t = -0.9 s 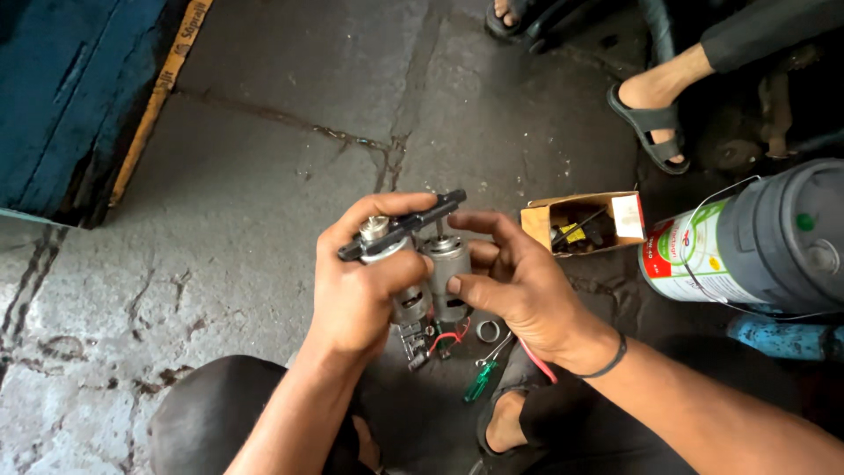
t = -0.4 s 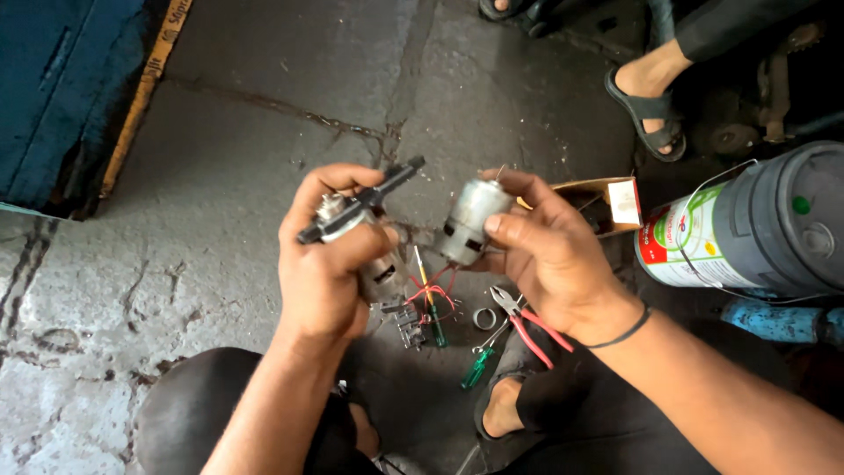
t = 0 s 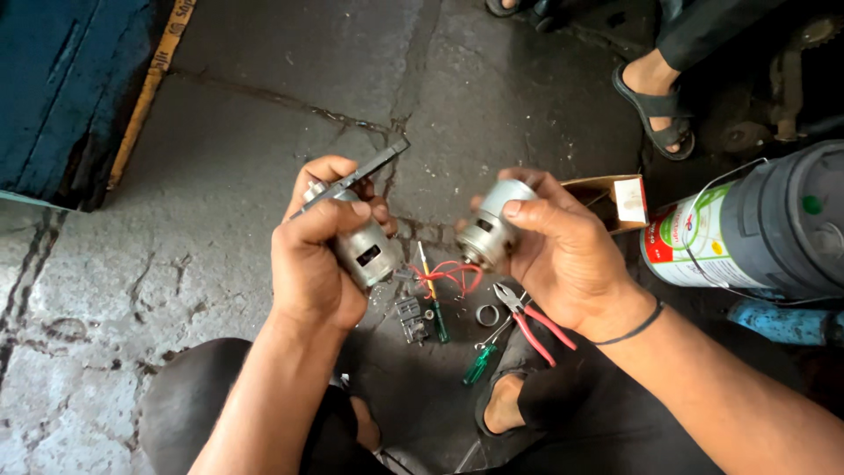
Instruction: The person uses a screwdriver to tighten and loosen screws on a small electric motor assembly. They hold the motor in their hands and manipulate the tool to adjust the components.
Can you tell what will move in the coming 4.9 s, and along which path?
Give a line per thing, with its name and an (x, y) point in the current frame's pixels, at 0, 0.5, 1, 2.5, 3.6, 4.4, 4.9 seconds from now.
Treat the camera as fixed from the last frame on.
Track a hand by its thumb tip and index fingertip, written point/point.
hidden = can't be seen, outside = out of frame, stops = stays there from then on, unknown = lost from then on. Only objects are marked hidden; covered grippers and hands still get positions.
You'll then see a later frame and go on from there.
silver motor with black plastic bracket: (355, 223) (369, 224) (398, 247) (431, 243) (438, 243) (451, 225) (532, 138)
silver motor with red wires: (496, 224) (496, 269) (495, 272) (489, 274) (488, 275) (505, 255) (580, 186)
left hand: (358, 212)/(346, 167) (367, 213)/(363, 168) (429, 266)/(416, 192) (458, 237)/(450, 217) (439, 237)/(441, 217) (384, 174)/(377, 163) (417, 271)/(410, 269)
right hand: (514, 207)/(505, 177) (498, 218)/(493, 220) (499, 222)/(483, 223) (483, 210)/(474, 230) (471, 225)/(466, 250) (497, 198)/(485, 221) (607, 108)/(581, 129)

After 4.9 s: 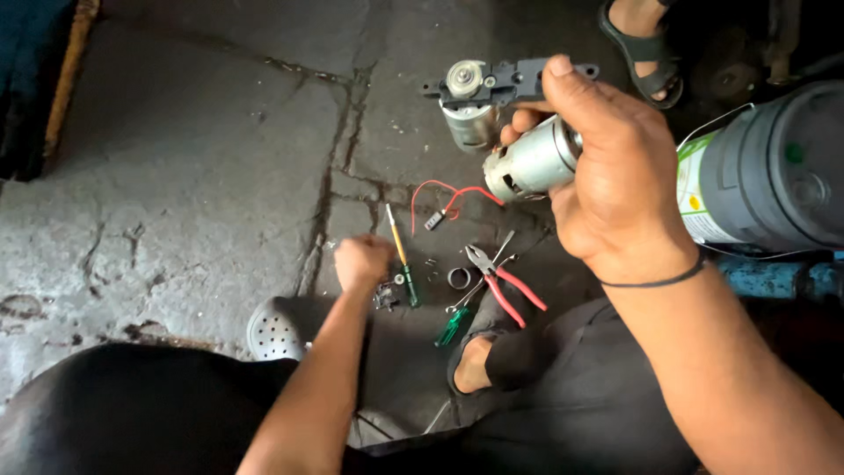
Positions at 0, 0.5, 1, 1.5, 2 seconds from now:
silver motor with black plastic bracket: (475, 103) (485, 94) (375, 159) (371, 213) (308, 195)
silver motor with red wires: (533, 161) (542, 156) (465, 201) (450, 256) (443, 211)
left hand: (386, 246)/(379, 243) (407, 245)/(401, 249) (355, 209)/(347, 85) (405, 230)/(386, 195) (338, 175)/(349, 177)
right hand: (563, 62)/(534, 90) (573, 63)/(548, 95) (469, 101)/(452, 161) (434, 173)/(417, 203) (461, 177)/(445, 168)

